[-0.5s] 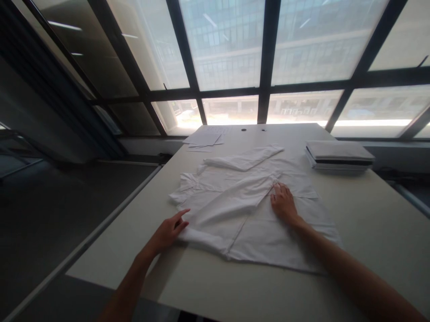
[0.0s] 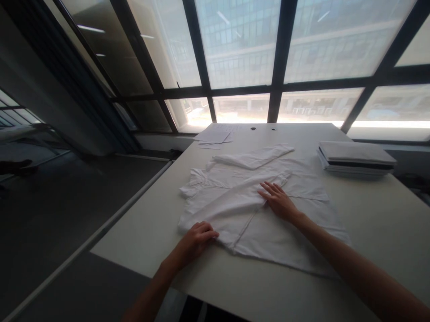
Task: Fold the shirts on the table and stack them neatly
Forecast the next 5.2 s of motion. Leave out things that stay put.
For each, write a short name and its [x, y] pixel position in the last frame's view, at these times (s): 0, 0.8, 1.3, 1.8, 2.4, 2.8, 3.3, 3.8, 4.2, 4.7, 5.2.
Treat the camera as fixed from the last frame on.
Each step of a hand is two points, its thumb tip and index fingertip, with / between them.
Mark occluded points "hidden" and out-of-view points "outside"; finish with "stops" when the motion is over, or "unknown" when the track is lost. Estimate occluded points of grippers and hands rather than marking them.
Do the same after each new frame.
left hand: [213, 238]/[219, 239] [245, 215]/[250, 212] [253, 220]/[258, 206] [240, 203]/[242, 193] [240, 204]/[241, 193] [234, 214]/[232, 199] [197, 221]/[195, 208] [251, 203]/[250, 191] stops
right hand: [270, 198]/[257, 192] [282, 170]/[287, 168] [282, 166]/[286, 163] [238, 195]/[236, 186] [264, 175]/[266, 167] [265, 176]/[267, 169] [265, 175]/[266, 170] [265, 175]/[265, 168] [265, 176]/[266, 170] [257, 188]/[257, 178] [275, 182]/[282, 174]

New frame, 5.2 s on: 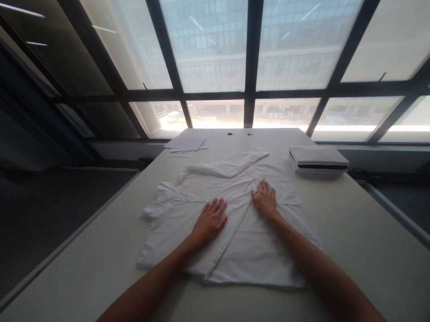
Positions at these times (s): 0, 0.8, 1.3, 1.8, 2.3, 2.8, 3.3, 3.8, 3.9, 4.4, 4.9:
right hand: [253, 191]/[259, 181] [266, 187]/[268, 177] [233, 215]/[232, 200] [241, 207]/[242, 194] stops

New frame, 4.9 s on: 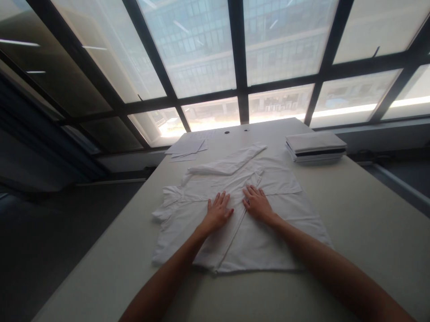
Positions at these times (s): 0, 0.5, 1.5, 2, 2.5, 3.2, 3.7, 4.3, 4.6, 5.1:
left hand: [231, 209]/[230, 196] [232, 207]/[231, 195] [232, 207]/[231, 195] [232, 206]/[231, 195] [232, 206]/[231, 194] [239, 203]/[240, 191] [239, 186]/[239, 177] stops
right hand: [244, 200]/[243, 190] [243, 199]/[243, 188] [241, 202]/[240, 191] [250, 193]/[254, 183] [252, 192]/[255, 182] [252, 192]/[255, 182] [252, 192]/[255, 181] [239, 195]/[239, 184] [236, 188]/[234, 177] [256, 175]/[260, 168]

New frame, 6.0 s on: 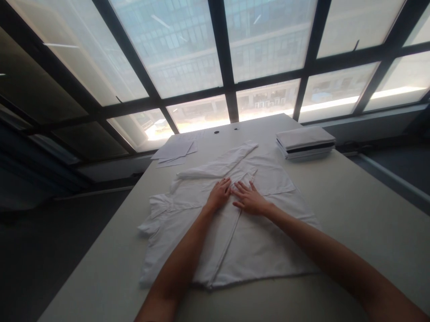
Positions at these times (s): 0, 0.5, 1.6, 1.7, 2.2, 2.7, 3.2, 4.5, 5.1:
left hand: [230, 189]/[233, 181] [230, 189]/[233, 181] [202, 165]/[201, 164] [204, 164]/[204, 165] [219, 161]/[214, 158] [219, 158]/[218, 156] [213, 184]/[214, 177] [208, 193]/[211, 186] [202, 194]/[208, 185]
right hand: [234, 202]/[232, 188] [245, 191]/[245, 180] stops

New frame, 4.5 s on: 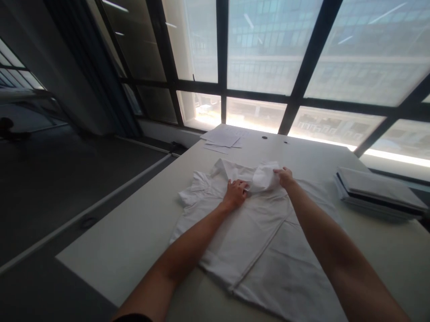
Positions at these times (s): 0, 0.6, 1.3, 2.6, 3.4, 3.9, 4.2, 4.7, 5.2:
left hand: [244, 191]/[249, 186] [239, 189]/[247, 184] [235, 183]/[241, 182] [236, 183]/[239, 182] [230, 178]/[231, 173] [223, 164]/[222, 159] [225, 164]/[229, 165] [229, 166]/[228, 161] [237, 174]/[237, 166]

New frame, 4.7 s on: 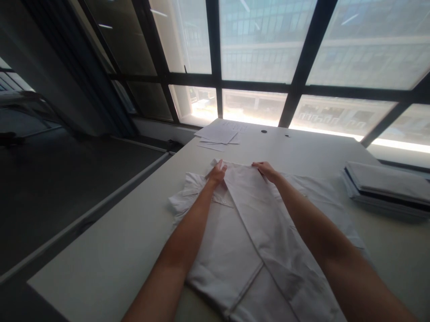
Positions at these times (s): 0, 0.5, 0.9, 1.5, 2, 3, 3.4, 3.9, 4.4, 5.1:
left hand: [225, 165]/[224, 160] [234, 173]/[234, 165] [231, 168]/[223, 161] [226, 169]/[217, 162] [240, 178]/[237, 170] [239, 178]/[237, 171] [239, 178]/[237, 170] [238, 177]/[237, 169] [245, 180]/[242, 172] [271, 203]/[269, 189]
right hand: [252, 163]/[251, 168] [251, 173]/[252, 167] [240, 180]/[244, 170] [241, 180]/[244, 170] [243, 179]/[245, 170] [242, 173]/[249, 165] [243, 180]/[245, 171] [253, 217]/[253, 200] [271, 254]/[270, 229] [304, 237]/[301, 222]

